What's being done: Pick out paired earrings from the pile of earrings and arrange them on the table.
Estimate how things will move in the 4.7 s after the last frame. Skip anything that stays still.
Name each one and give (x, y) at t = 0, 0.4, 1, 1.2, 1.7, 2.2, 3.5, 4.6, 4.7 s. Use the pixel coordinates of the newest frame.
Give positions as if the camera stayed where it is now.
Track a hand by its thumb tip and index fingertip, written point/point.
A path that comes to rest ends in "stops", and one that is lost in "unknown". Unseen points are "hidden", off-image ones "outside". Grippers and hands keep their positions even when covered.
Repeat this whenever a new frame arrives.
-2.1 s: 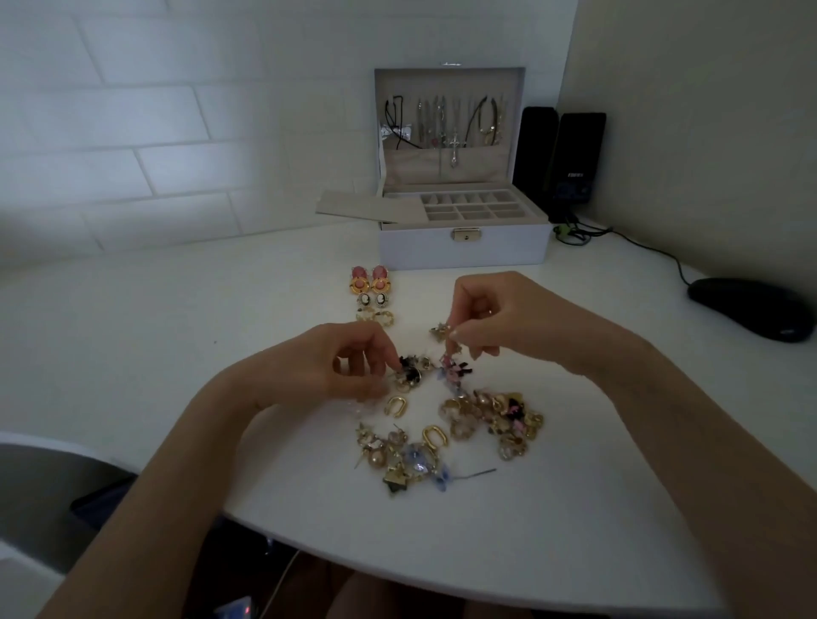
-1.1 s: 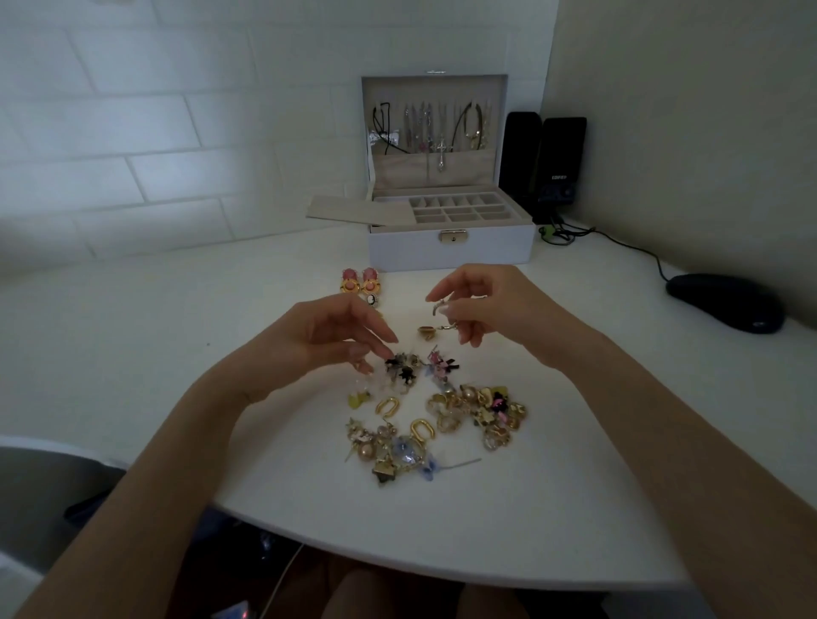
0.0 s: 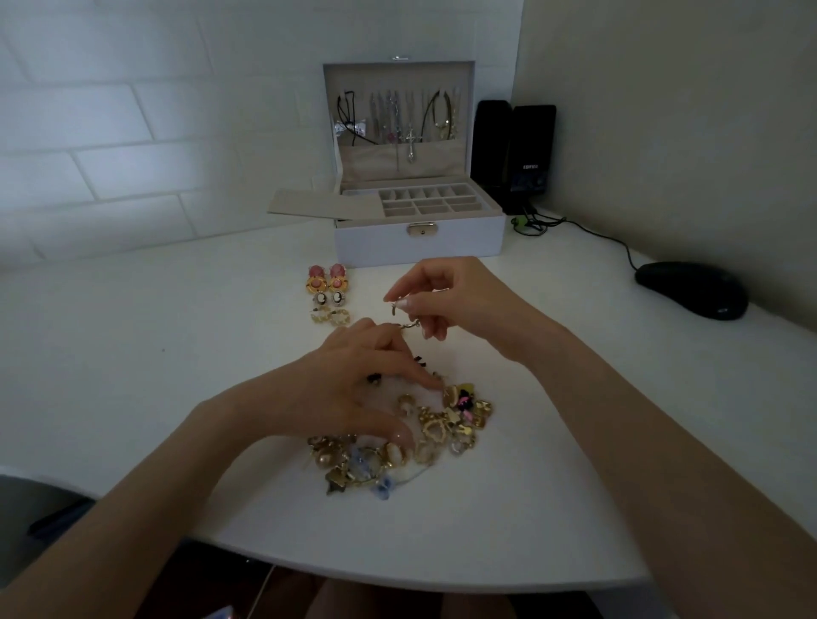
thin gold hoop earring: (403, 313) (403, 316) (404, 317) (403, 317) (394, 343) (391, 351) (388, 358) (343, 339) (343, 339)
thin gold hoop earring: hidden hidden (367, 448) (379, 406) (380, 338) (370, 338) (326, 309) (318, 337) (318, 338)
blue butterfly threader earring: (384, 486) (384, 486) (400, 446) (405, 434) hidden hidden hidden hidden hidden
left hand: (421, 443)/(448, 377) (348, 484)/(389, 380) (389, 472)/(375, 437) (390, 424)/(383, 401) (381, 346)/(368, 342) (386, 351)/(366, 343) (323, 295)/(321, 316) (306, 321)/(296, 324) (306, 318)/(297, 322)
right hand: (400, 304)/(389, 301) (399, 307)/(389, 304) (401, 308)/(389, 307) (400, 308)/(389, 305) (394, 339)/(376, 327) (390, 348)/(379, 345) (397, 362)/(371, 354) (346, 325)/(345, 327) (343, 323)/(345, 323)

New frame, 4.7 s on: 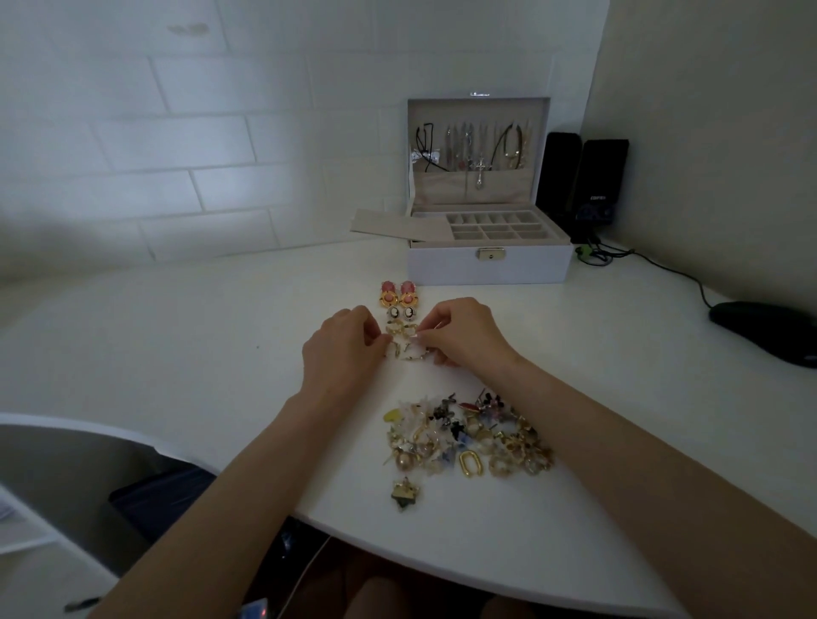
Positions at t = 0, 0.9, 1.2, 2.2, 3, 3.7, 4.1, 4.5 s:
small chunky gold hoop earring: hidden hidden hidden hidden (459, 336) (421, 368) stops
small chunky gold hoop earring: hidden hidden hidden hidden (423, 340) (403, 369) (397, 375) (396, 372)
left hand: (382, 329)/(374, 332) (447, 365)/(434, 385) (448, 362)/(433, 378) (483, 395)/(466, 366) (423, 341)/(421, 334) (406, 367)/(401, 366) (409, 364)/(395, 365) (404, 361)/(400, 356)
right hand: (416, 337)/(418, 337) (483, 431)/(469, 428) (480, 431)/(475, 426) (475, 382)/(471, 379) (464, 343)/(457, 336) (428, 371)/(422, 361) (418, 366)/(422, 364) (409, 350)/(428, 359)

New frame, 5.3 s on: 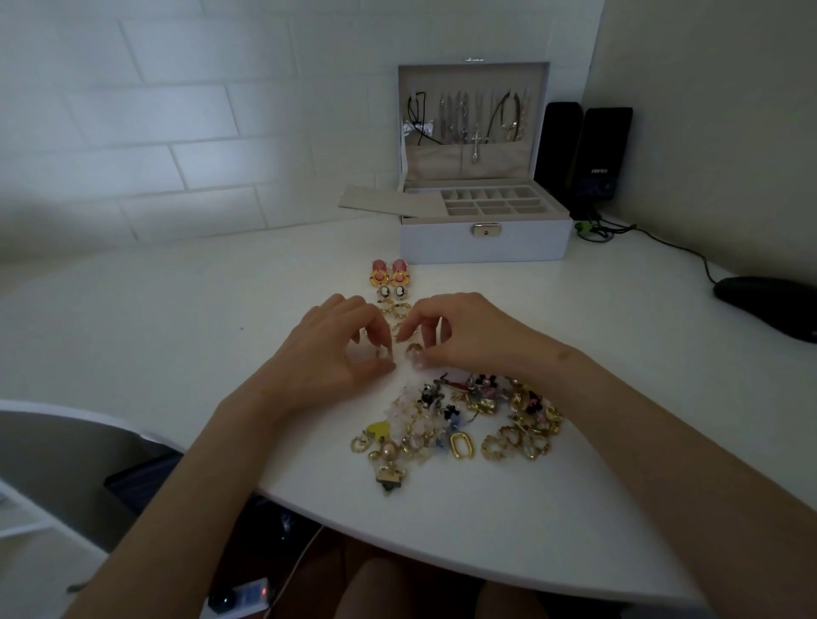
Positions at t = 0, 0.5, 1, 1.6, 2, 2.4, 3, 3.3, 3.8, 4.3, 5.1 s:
white flower dangle earring: hidden hidden hidden hidden hidden hidden (416, 417) (416, 417) (416, 417) (420, 422) (453, 360)
left hand: (397, 361)/(389, 347) (396, 335)/(379, 329) (359, 322)/(381, 312) (363, 317)/(386, 308) (388, 335)/(391, 319) (388, 354)/(385, 341) (388, 351)/(387, 338) (401, 345)/(397, 339) (410, 414)/(409, 401) (397, 372)/(392, 375) (421, 382)/(425, 360)
right hand: (407, 361)/(397, 344) (405, 338)/(409, 322) (418, 333)/(415, 326) (406, 322)/(399, 309) (422, 334)/(411, 311) (415, 348)/(418, 323) (425, 328)/(417, 302) (435, 354)/(424, 337) (435, 434)/(424, 410) (432, 420)/(433, 407) (445, 335)/(451, 334)

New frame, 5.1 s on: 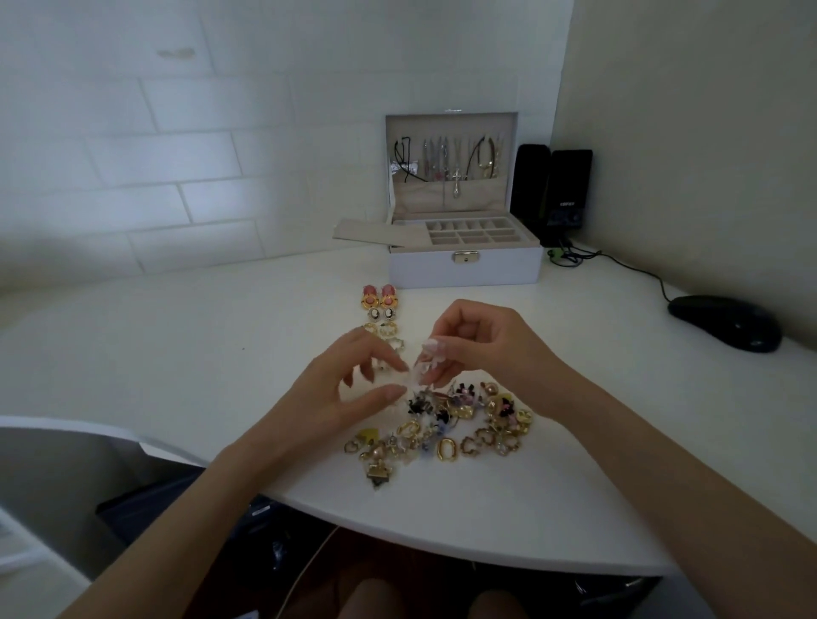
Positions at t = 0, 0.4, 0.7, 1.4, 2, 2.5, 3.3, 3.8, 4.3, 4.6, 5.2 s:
white flower dangle earring: (428, 364) (441, 346) (441, 335) (444, 334) (451, 331) (453, 330) (430, 324) (432, 336) (456, 341) (452, 345) (458, 352)
white flower dangle earring: hidden (389, 403) (389, 403) (389, 403) (389, 403) (389, 403) (389, 403) (389, 403) (377, 400) (366, 392) (393, 352)
left hand: (404, 388)/(409, 370) (423, 349)/(424, 348) (411, 336)/(413, 331) (419, 344)/(415, 341) (425, 342)/(431, 342) (422, 335)/(431, 336) (394, 312)/(401, 312) (402, 354)/(404, 347) (383, 396)/(378, 392) (371, 387)/(369, 388) (391, 342)/(403, 360)
right hand: (426, 348)/(431, 347) (440, 344)/(435, 321) (445, 336)/(442, 315) (447, 333)/(449, 322) (449, 331)/(447, 316) (454, 324)/(454, 313) (452, 318)/(454, 314) (452, 318)/(452, 324) (451, 314)/(468, 327) (458, 314)/(459, 326) (447, 326)/(461, 333)

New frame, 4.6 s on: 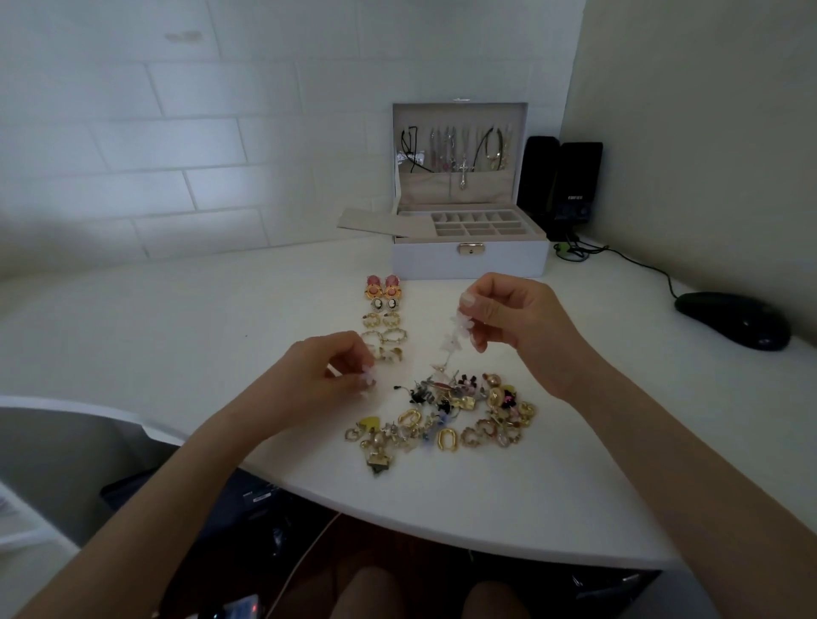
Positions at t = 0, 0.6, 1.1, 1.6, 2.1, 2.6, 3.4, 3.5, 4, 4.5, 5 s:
white flower dangle earring: (456, 333) (460, 341) (458, 339) (459, 348) (456, 358) (461, 354) (460, 351) (460, 350) (453, 313) (346, 332) (344, 297)
white flower dangle earring: (368, 380) (395, 340) (420, 336) (431, 349) (419, 322) (429, 310) (430, 310) (427, 306) (382, 292) (301, 333) (322, 289)
left hand: (373, 376)/(371, 377) (394, 331)/(406, 349) (415, 328)/(410, 324) (420, 334)/(420, 333) (430, 329)/(428, 314) (421, 326)/(416, 309) (418, 315)/(423, 304) (412, 307)/(421, 299) (374, 270)/(371, 273) (314, 297)/(310, 300) (330, 280)/(325, 283)
right hand: (462, 303)/(463, 317) (451, 316)/(464, 324) (450, 320)/(457, 323) (444, 326)/(450, 330) (437, 343)/(443, 346) (448, 331)/(446, 340) (446, 329)/(450, 337) (445, 328)/(449, 337) (450, 287)/(451, 295) (336, 295)/(340, 303) (330, 275)/(339, 279)

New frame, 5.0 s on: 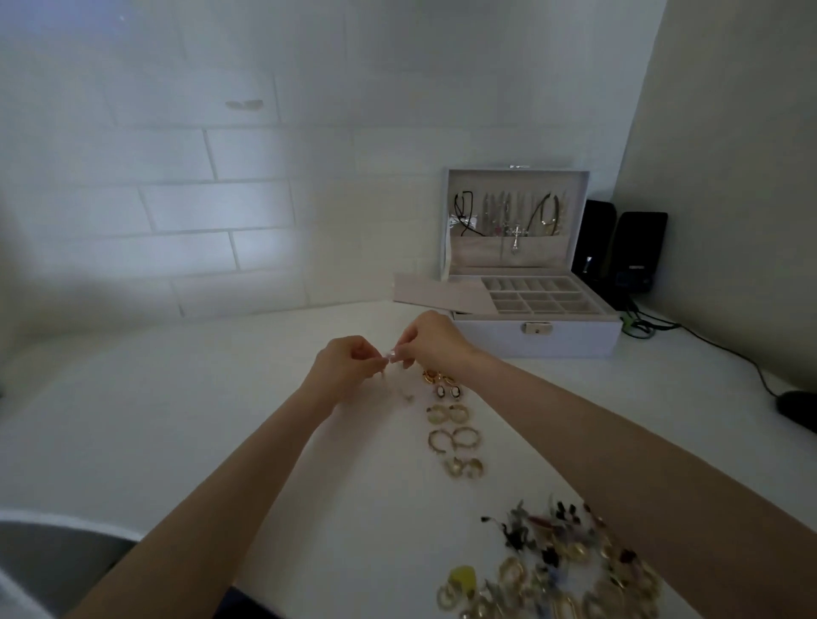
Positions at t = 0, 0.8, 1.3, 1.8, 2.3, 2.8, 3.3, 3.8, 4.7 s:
blue butterfly threader earring: hidden hidden (543, 607) (545, 535) (546, 471) (518, 463) (528, 457) (514, 433) (366, 472)
blue butterfly threader earring: hidden hidden hidden hidden hidden (587, 540) (593, 506) (558, 457) (415, 458)
black flower dangle earring: (516, 536) (516, 536) (513, 524) (510, 512) (507, 501) (485, 491) (477, 501) stops
left hand: (386, 361)/(382, 365) (408, 372)/(408, 374) (534, 583)/(523, 569) (554, 571)/(547, 563) (542, 468)/(519, 467) (511, 455)/(534, 450) (535, 447)/(518, 456) (503, 440)/(508, 409) (372, 433)/(383, 447)
right hand: (386, 355)/(394, 357) (432, 368)/(433, 375) (544, 570)/(532, 574) (556, 553)/(552, 546) (587, 499)/(571, 497) (580, 542)/(585, 527) (593, 498)/(599, 498) (563, 435)/(564, 435) (409, 430)/(412, 432)

